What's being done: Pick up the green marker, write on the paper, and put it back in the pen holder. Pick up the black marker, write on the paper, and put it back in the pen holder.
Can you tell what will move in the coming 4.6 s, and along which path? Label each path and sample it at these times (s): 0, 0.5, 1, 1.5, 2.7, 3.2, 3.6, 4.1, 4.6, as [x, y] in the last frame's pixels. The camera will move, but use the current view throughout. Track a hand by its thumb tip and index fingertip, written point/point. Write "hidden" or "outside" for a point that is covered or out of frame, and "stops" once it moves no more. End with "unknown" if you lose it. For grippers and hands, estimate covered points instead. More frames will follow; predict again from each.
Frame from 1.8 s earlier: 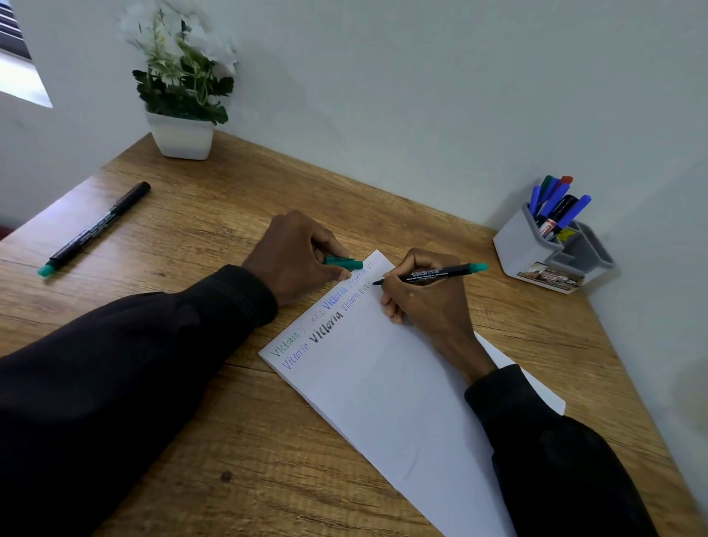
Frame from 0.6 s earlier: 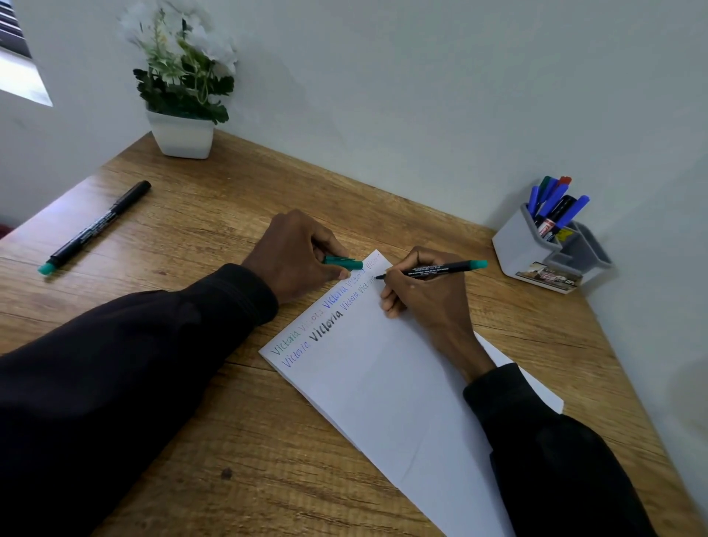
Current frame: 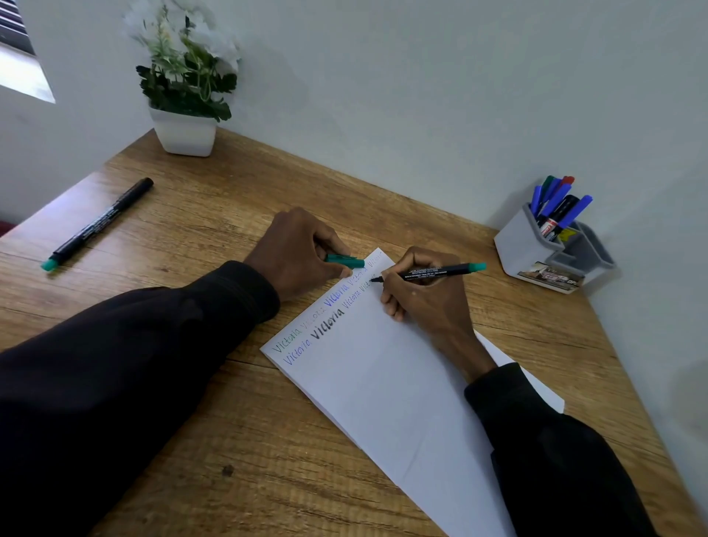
green marker pen: [433, 272] [443, 265] [461, 246] [478, 263] [563, 238] [594, 200] [561, 216] stops
green marker cap: [345, 261] [346, 261] [351, 241] [390, 253] [580, 200] [626, 170] [570, 200] [567, 201] [564, 203]
left hand: [351, 273]/[349, 250] [351, 273]/[351, 251] [350, 254]/[355, 235] [386, 270]/[398, 246] [520, 202]/[507, 189] [448, 194]/[450, 194] [421, 199]/[422, 200] [349, 195]/[348, 193] [184, 204]/[192, 200]
right hand: [391, 276]/[392, 285] [397, 269]/[400, 278] [441, 233]/[414, 240] [491, 208]/[423, 244] [566, 236]/[619, 165] [603, 184]/[644, 157] [559, 207]/[582, 196] [558, 200]/[555, 190] [330, 225]/[328, 222]

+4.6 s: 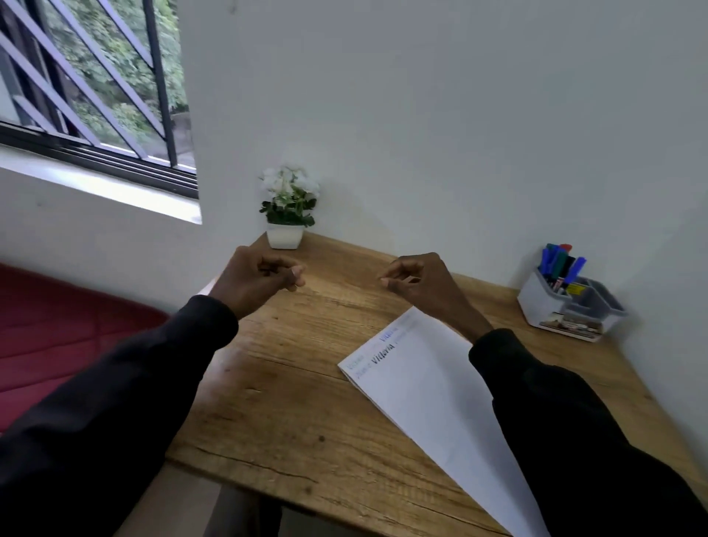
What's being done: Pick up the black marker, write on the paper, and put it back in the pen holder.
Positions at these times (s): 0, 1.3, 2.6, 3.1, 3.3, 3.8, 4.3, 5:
black marker pen with green end: hidden [332, 300] [475, 279] [470, 305] [469, 306] stops
black marker cap: hidden [314, 292] [407, 283] [381, 300] [379, 299] hidden hidden hidden
left hand: [301, 271]/[303, 269] [275, 286]/[277, 278] [406, 281]/[405, 286] [385, 303]/[387, 294] [398, 306]/[403, 291] [408, 320]/[414, 303] [408, 317]/[414, 298] [407, 319]/[413, 307]
right hand: [382, 283]/[381, 281] [332, 304]/[330, 301] [453, 271]/[431, 282] [438, 308]/[435, 315] [434, 309]/[436, 313] stops

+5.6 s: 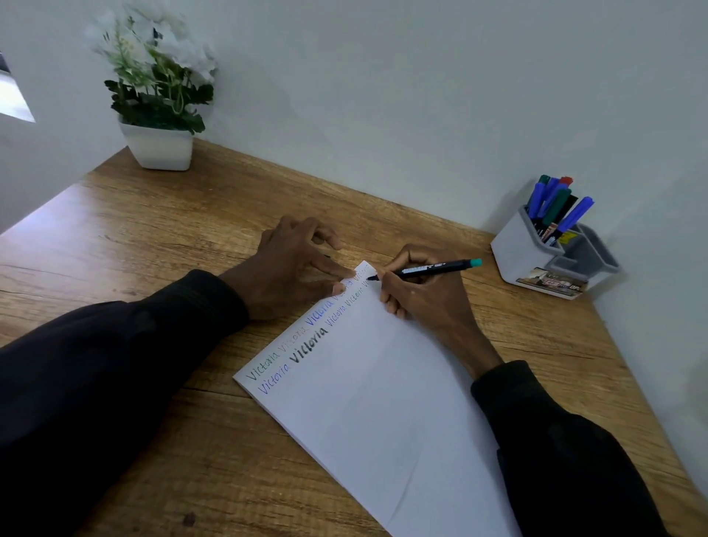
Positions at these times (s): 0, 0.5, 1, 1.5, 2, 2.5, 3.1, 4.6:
black marker pen with green end: [427, 269] [432, 268] [429, 268] [433, 268] [434, 268] [430, 260] [431, 259] [460, 231]
left hand: [345, 287]/[356, 269] [345, 287]/[356, 271] [347, 288]/[357, 270] [345, 288]/[356, 271] [346, 288]/[357, 272] [347, 287]/[358, 271] [346, 287]/[358, 270] [311, 262]/[316, 238]
right hand: [385, 273]/[389, 284] [391, 279]/[394, 284] [386, 271]/[389, 278] [391, 273]/[395, 280] [392, 272]/[392, 277] [388, 269]/[386, 270] [390, 265]/[388, 268] [443, 226]/[445, 234]

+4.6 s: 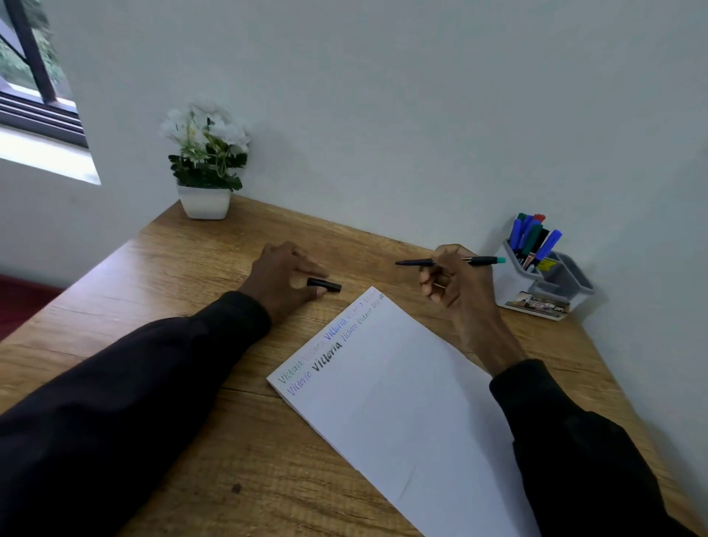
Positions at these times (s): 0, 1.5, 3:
black marker pen with green end: [451, 261] [384, 311] [545, 261]
black marker cap: [324, 285] [345, 286] [556, 247]
left hand: [327, 289]/[330, 270] [343, 304]/[352, 296] [343, 262]/[342, 253]
right hand: [434, 257]/[435, 263] [384, 319]/[384, 319] [552, 266]/[567, 240]

